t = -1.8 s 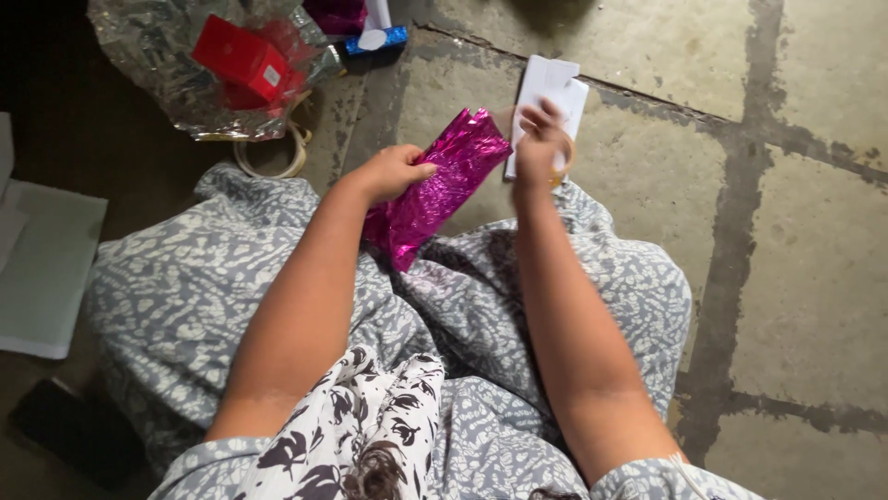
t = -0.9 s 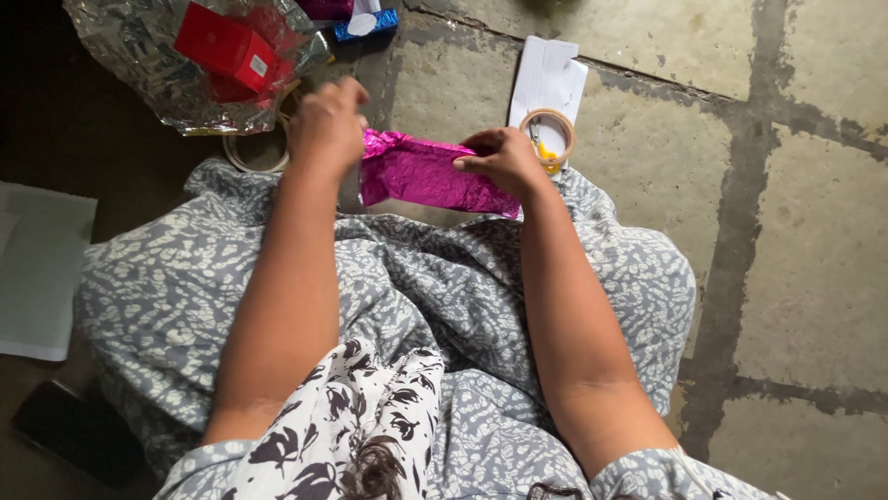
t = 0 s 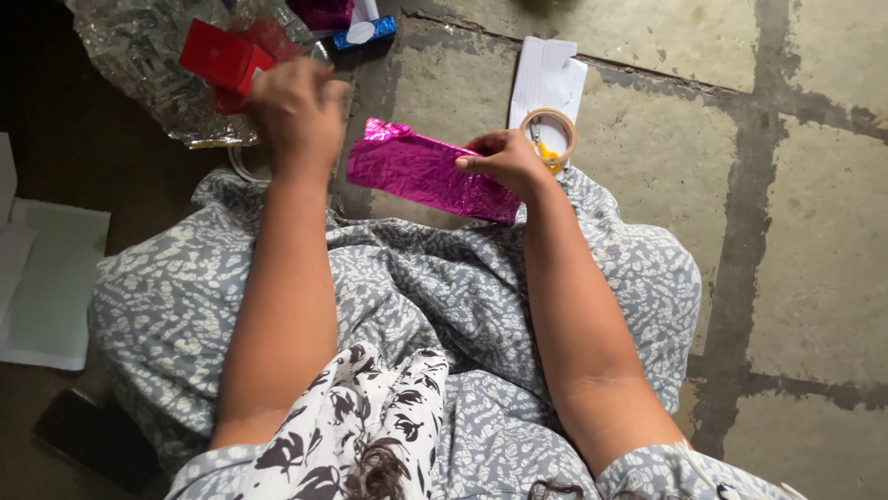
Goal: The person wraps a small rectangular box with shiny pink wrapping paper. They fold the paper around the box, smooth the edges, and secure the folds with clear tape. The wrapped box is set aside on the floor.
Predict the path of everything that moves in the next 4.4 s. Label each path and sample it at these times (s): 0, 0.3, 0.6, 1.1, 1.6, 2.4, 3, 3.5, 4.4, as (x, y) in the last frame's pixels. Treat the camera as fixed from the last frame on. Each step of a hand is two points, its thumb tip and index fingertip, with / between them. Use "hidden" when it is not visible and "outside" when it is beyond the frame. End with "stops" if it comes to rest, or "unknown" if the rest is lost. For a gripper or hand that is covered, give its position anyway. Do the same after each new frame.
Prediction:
box in shiny pink wrapping paper: (430, 172) (445, 196) (440, 199) (441, 196) (446, 197) (423, 210) stops
roll of clear tape with brown core: (547, 136) (547, 136) (547, 136) (545, 135) (488, 108) (430, 165) (436, 161) (428, 148) (431, 154)
left hand: (348, 90)/(331, 81) (436, 189)/(428, 156) (432, 185)/(421, 164) (430, 177)/(417, 166) (426, 171)/(419, 165) (428, 133)/(434, 149) (428, 154)/(428, 164) (412, 130)/(422, 142) (415, 128)/(418, 150)
right hand: (458, 165)/(465, 152) (453, 179)/(457, 164) (452, 182)/(454, 161) (532, 148)/(541, 140) (517, 123)/(515, 117) (493, 157)/(477, 156) (480, 167)/(461, 156) (488, 163)/(487, 120) (482, 156)/(488, 125)

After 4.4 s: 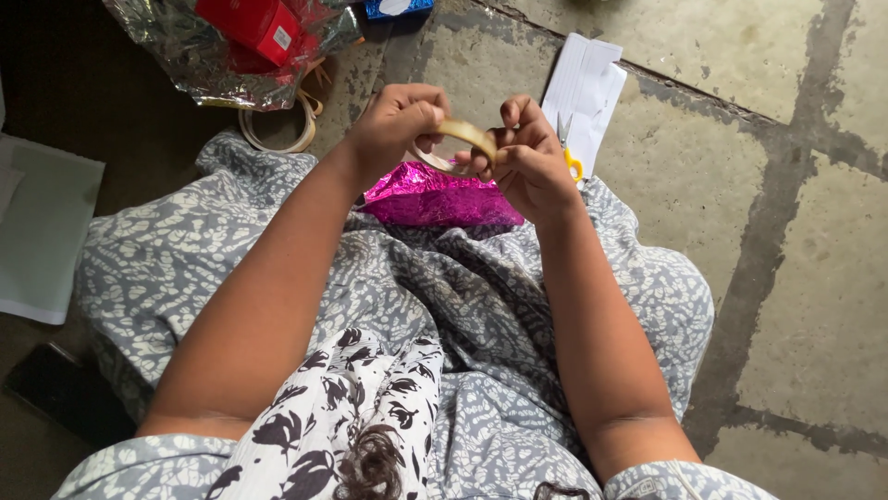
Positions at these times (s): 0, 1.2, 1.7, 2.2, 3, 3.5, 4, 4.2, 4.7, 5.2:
roll of clear tape with brown core: (455, 146) (461, 160) (458, 159) (455, 162) (453, 164) (451, 168) (451, 169) (450, 168) (455, 165) (444, 119)
left hand: (435, 112)/(435, 135) (443, 147)/(446, 162) (448, 146)/(455, 167) (444, 146)/(446, 165) (443, 142)/(452, 168) (446, 146)/(452, 172) (445, 147)/(457, 171) (446, 143)/(460, 167) (437, 153)/(468, 165) (453, 131)/(448, 125)
right hand: (500, 149)/(510, 116) (487, 156)/(499, 129) (491, 155)/(502, 126) (486, 159)/(498, 128) (491, 155)/(502, 128) (486, 161)/(496, 131) (487, 159)/(498, 131) (491, 157)/(500, 129) (498, 151)/(504, 123) (456, 154)/(462, 134)

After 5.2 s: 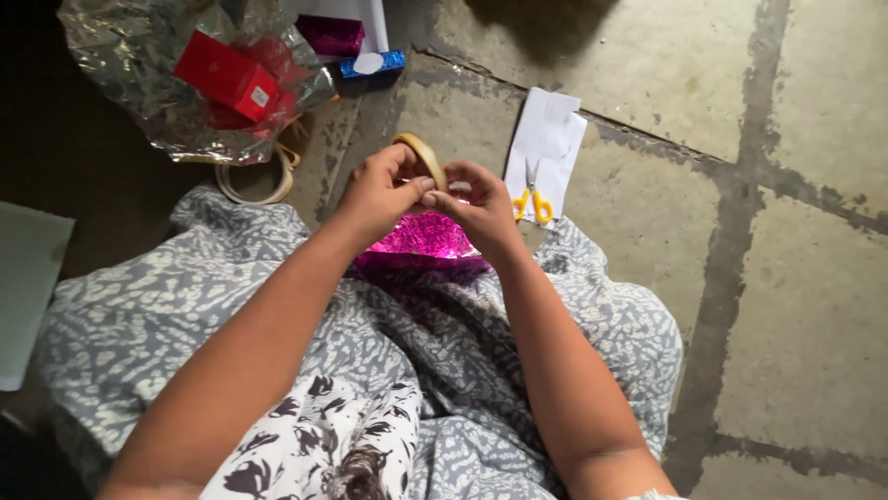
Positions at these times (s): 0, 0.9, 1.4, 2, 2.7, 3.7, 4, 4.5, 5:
roll of clear tape with brown core: (419, 167) (436, 201) (433, 197) (438, 197) (440, 193) (427, 181) (418, 192) (420, 212) (410, 195)
left hand: (429, 176)/(424, 171) (432, 196)/(417, 189) (432, 194)/(418, 189) (433, 195)/(419, 190) (431, 189)/(418, 183) (427, 193)/(420, 186) (414, 191)/(409, 186) (429, 211)/(425, 197) (416, 198)/(415, 184)
right hand: (433, 197)/(438, 179) (443, 197)/(438, 196) (447, 193)/(437, 193) (460, 189)/(444, 190) (457, 186)/(447, 174) (451, 178)/(451, 182) (454, 189)/(447, 198) (434, 213)/(442, 210) (454, 184)/(450, 185)

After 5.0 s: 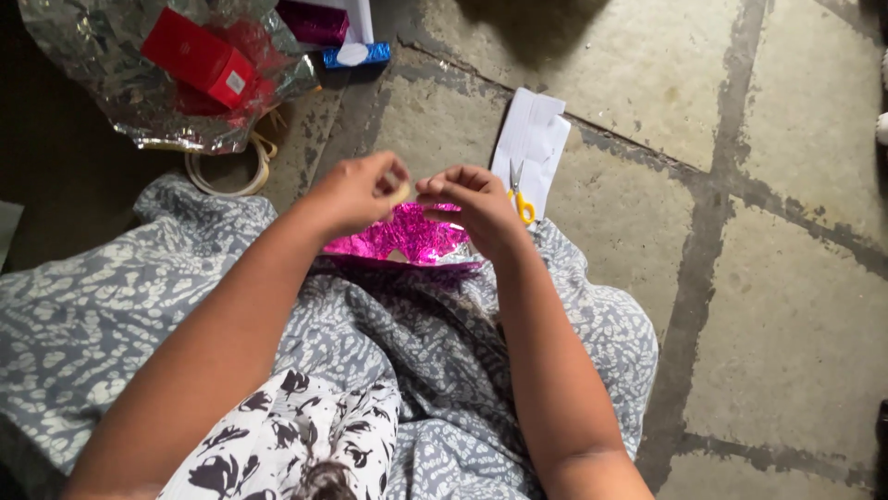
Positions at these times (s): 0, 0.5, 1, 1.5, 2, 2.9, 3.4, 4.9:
box in shiny pink wrapping paper: (400, 239) (420, 240) (405, 227) (399, 228) (389, 232) (387, 234) (387, 234) (397, 225)
roll of clear tape with brown core: (391, 192) (339, 158) stops
left hand: (399, 196)/(398, 181) (428, 262)/(417, 228) (404, 219)/(397, 203) (403, 210)/(400, 193) (396, 216)/(388, 198) (405, 198)/(399, 187) (396, 186)/(400, 178) (399, 193)/(394, 175)
right hand: (439, 184)/(434, 184) (458, 170)/(446, 169) (453, 172)/(448, 171) (407, 272)/(398, 210) (414, 237)/(416, 211) (411, 196)/(411, 192) (410, 201)/(411, 198) (451, 205)/(434, 180)

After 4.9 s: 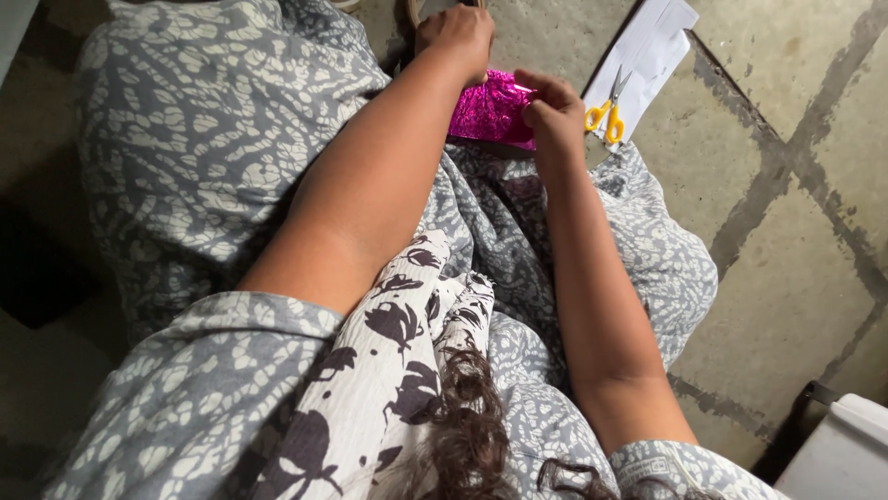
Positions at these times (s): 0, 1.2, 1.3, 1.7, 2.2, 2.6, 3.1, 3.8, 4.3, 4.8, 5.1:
left hand: (476, 74)/(478, 51) (484, 64)/(484, 46) (480, 60)/(484, 49) (481, 75)/(481, 60) (488, 61)/(486, 51) (480, 69)/(486, 52) (487, 77)/(481, 58) (480, 43)/(485, 44) (479, 40)/(482, 38) (476, 31)/(483, 25) (474, 29)/(474, 11)
right hand: (528, 111)/(523, 75) (510, 83)/(512, 76) (508, 83)/(511, 80) (504, 89)/(504, 84) (506, 80)/(515, 68) (508, 86)/(541, 31) (557, 87)/(561, 69) (537, 112)/(558, 53) (518, 126)/(531, 77) (499, 143)/(514, 65) (490, 154)/(518, 76)

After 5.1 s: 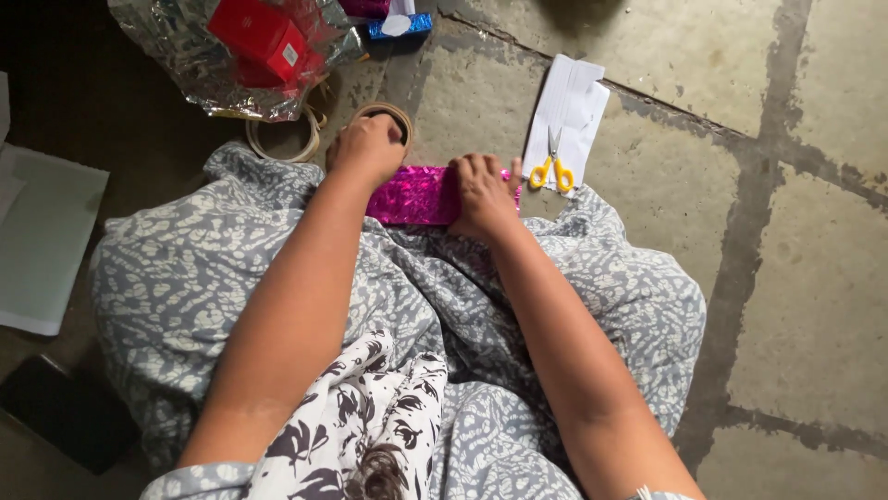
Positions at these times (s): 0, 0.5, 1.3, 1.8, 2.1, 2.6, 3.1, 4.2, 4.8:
box in shiny pink wrapping paper: (433, 196) (445, 150) (454, 149) (446, 171) (445, 175) (445, 169) stops
left hand: (397, 147)/(395, 133) (391, 130)/(388, 109) (440, 150)/(445, 122) (435, 167)/(445, 135) (433, 158)/(432, 139) (433, 140)/(425, 134) (445, 156)/(445, 134) (454, 164)/(450, 124) (459, 168)/(448, 140)
right hand: (457, 234)/(455, 163) (472, 209)/(502, 135) (457, 169)/(489, 130) (488, 160)/(487, 130) (484, 163)/(484, 133) (480, 169)/(478, 126) (469, 155)/(475, 138) (478, 148)/(478, 141) (508, 143)/(517, 111)

